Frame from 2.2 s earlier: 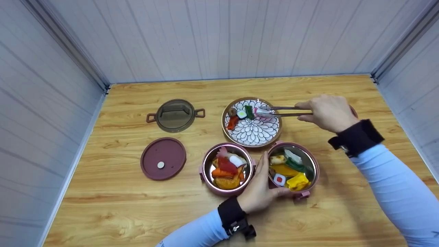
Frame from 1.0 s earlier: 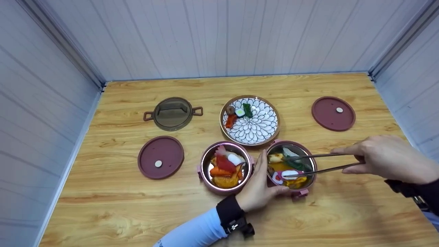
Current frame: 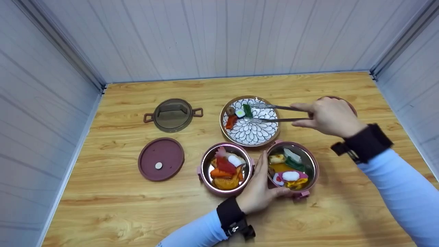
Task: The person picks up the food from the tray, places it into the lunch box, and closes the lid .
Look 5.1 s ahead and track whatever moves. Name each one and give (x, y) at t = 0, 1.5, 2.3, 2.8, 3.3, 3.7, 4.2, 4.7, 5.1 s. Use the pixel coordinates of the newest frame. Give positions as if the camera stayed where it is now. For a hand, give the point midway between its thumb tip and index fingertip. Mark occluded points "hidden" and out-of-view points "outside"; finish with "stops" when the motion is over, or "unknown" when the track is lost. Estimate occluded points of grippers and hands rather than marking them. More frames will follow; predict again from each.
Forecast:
metal tongs: (283, 113) (291, 114) (329, 170) (332, 167) (330, 172) (321, 173) (322, 165) (296, 127) (276, 105)
brown round toy food: (230, 110) (258, 117) (289, 179) (290, 183) (292, 182) (285, 181) stops
right hand: (289, 115) (299, 115) (339, 171) (344, 169) (342, 173) (332, 173) (333, 164) (306, 129) (281, 108)

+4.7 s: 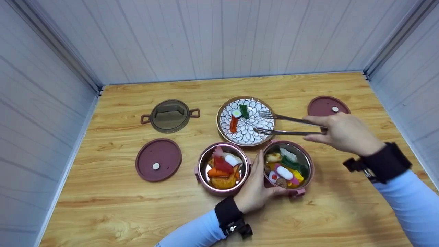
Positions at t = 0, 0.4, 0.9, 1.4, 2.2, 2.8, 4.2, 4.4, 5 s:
metal tongs: (292, 126) (272, 105) (265, 110) (267, 111) (333, 152) (326, 165) (263, 110) (259, 120) (250, 123)
dark green toy vegetable: (244, 111) (244, 111) (244, 111) (245, 111) (295, 154) (291, 166) stops
right hand: (301, 128) (277, 108) (272, 115) (278, 116) (345, 153) (338, 166) (271, 113) (266, 121) (257, 125)

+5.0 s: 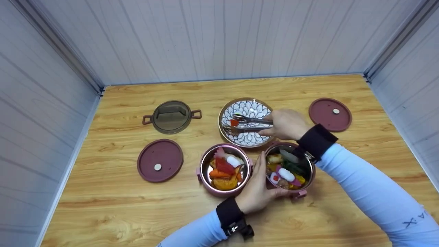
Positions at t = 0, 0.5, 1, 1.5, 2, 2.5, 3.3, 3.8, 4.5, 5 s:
metal tongs: (252, 124) (257, 124) (259, 126) (299, 125) (321, 164) (309, 162) (309, 154) (323, 137) (270, 116) (261, 115)
red-orange toy food strip: (235, 126) (237, 127) (238, 127) (264, 124) (279, 164) (275, 168) (275, 162) stops
right hand: (259, 126) (264, 126) (269, 127) (311, 128) (333, 166) (318, 160) (321, 152) (327, 136) (280, 119) (267, 116)

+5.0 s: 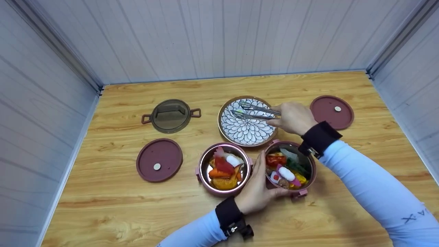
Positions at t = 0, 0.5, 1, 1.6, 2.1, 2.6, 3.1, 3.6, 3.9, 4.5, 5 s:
metal tongs: (261, 113) (259, 112) (277, 107) (319, 152) (316, 173) (323, 138) (317, 127) (297, 121) (274, 116) (263, 118) (266, 118)
sushi roll with green center: (239, 113) (240, 112) (250, 105) (282, 150) (276, 174) stops
right hand: (267, 115) (266, 115) (286, 111) (329, 156) (325, 174) (336, 146) (326, 133) (305, 125) (283, 117) (269, 118) (290, 105)

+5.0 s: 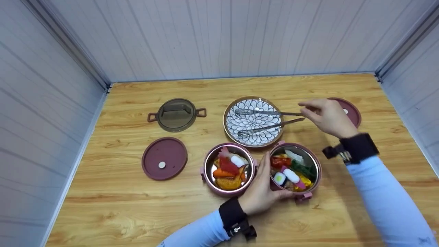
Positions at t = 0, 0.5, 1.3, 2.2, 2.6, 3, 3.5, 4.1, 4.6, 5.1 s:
round maroon lid with white valve: (165, 158) (165, 158) (165, 158) (165, 158) (166, 159) (166, 154) (191, 142) (227, 161) (229, 164) (228, 167)
left hand: (278, 169) (277, 169) (244, 144) (142, 144) (145, 151) (143, 149) (165, 135) (203, 148) (206, 152) (206, 157)
right hand: (296, 108) (308, 144) (302, 147) (302, 146) (302, 146) (302, 147) (321, 136) (260, 151) (249, 155) (249, 157)

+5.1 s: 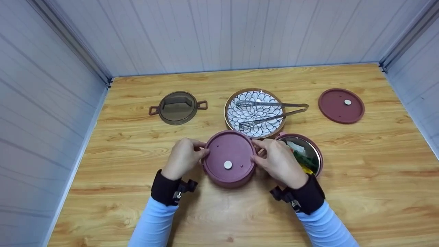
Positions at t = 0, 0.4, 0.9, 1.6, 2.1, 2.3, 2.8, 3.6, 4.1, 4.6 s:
right hand: (250, 148) (246, 153) (246, 158) (245, 157) (246, 158) (244, 156) (240, 154) (237, 151) (235, 156) (242, 153)

